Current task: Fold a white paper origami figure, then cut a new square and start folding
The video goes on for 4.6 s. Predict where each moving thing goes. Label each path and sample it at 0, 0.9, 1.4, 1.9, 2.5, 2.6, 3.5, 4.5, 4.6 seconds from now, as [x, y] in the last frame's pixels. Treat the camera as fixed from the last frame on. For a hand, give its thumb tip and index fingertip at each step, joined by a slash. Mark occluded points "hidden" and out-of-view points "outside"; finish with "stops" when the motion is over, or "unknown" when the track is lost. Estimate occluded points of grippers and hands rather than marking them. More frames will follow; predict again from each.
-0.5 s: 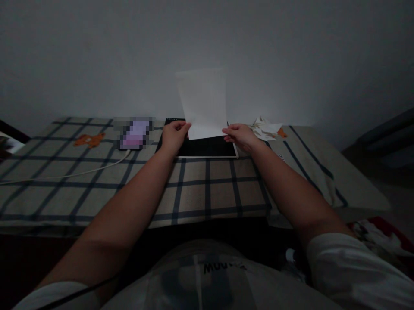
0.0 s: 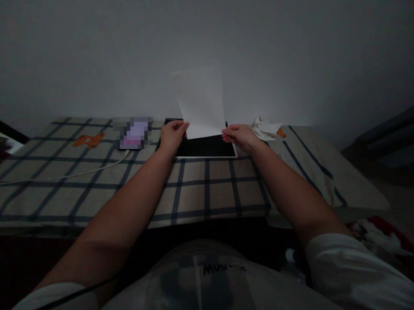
white paper sheet: [201, 102] [211, 114] [213, 116] [210, 119] [211, 124] [211, 125] [211, 128] [212, 140] [211, 142]
left hand: [188, 125]/[187, 126] [194, 131]/[193, 132] stops
right hand: [221, 132]/[224, 133] [222, 126]/[228, 129] stops

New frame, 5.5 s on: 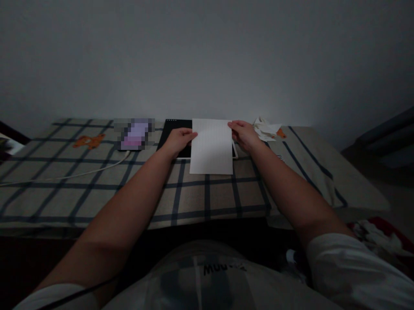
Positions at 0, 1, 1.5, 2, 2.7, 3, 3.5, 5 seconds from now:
white paper sheet: [212, 146] [207, 135] [208, 116] [205, 117] [205, 136] [204, 137] [203, 139] [201, 139]
left hand: [200, 134]/[196, 136] [190, 124]/[189, 127] [193, 129]/[191, 129] [190, 129]/[190, 129] [192, 139]/[195, 138] [195, 141]/[196, 138] [200, 142]/[195, 138] [206, 148]/[204, 138]
right hand: [224, 123]/[229, 125] [218, 129]/[224, 133] [220, 125]/[225, 130] [220, 134]/[220, 128] [218, 145]/[215, 142] [217, 147]/[211, 141] [211, 154]/[208, 146] [208, 155]/[207, 144]

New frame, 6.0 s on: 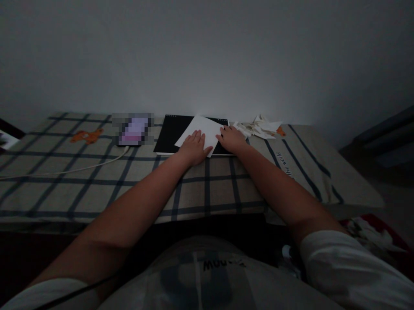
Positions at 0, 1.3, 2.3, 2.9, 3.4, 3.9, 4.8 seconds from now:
right hand: [217, 136]/[220, 130] [213, 154]/[214, 145] [211, 156]/[215, 146] [210, 157]/[214, 146] [210, 157]/[215, 146] [213, 141]/[217, 139] [213, 137]/[219, 129]

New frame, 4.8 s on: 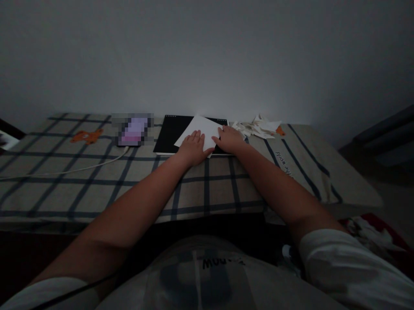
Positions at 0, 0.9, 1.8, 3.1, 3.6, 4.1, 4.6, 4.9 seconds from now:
white paper sheet: [201, 135] [201, 144] stops
right hand: [213, 137]/[219, 129] [216, 141]/[214, 139] [217, 138]/[214, 135] [219, 132]/[218, 134] [220, 127]/[217, 130] [221, 129]/[218, 131] [220, 133]/[218, 135] [221, 136]/[220, 138]

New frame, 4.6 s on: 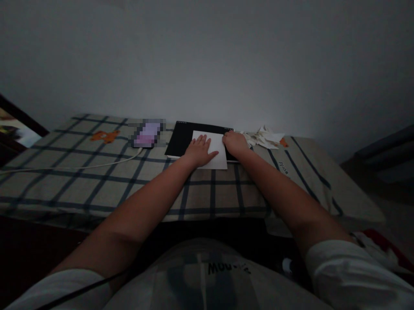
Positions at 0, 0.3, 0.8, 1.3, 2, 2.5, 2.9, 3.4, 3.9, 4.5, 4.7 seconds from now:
right hand: [227, 140]/[225, 142] [228, 143]/[226, 145] [230, 150]/[230, 151] [218, 149]/[215, 144] [219, 151]/[214, 144] [219, 151]/[214, 146] [219, 152]/[214, 145] [216, 146]/[213, 144] [224, 132]/[220, 137] [234, 129]/[227, 131] [225, 136]/[225, 138]

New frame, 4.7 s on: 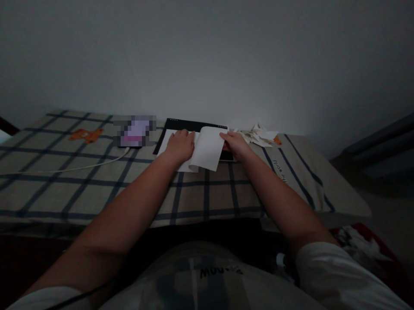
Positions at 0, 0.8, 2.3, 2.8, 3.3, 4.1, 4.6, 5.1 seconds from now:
right hand: [219, 134]/[218, 136] [222, 139]/[221, 132] [223, 139]/[223, 129] [224, 142]/[219, 137] [224, 143]/[218, 139] [222, 141]/[219, 138] [224, 143]/[217, 140] [221, 140]/[219, 135]

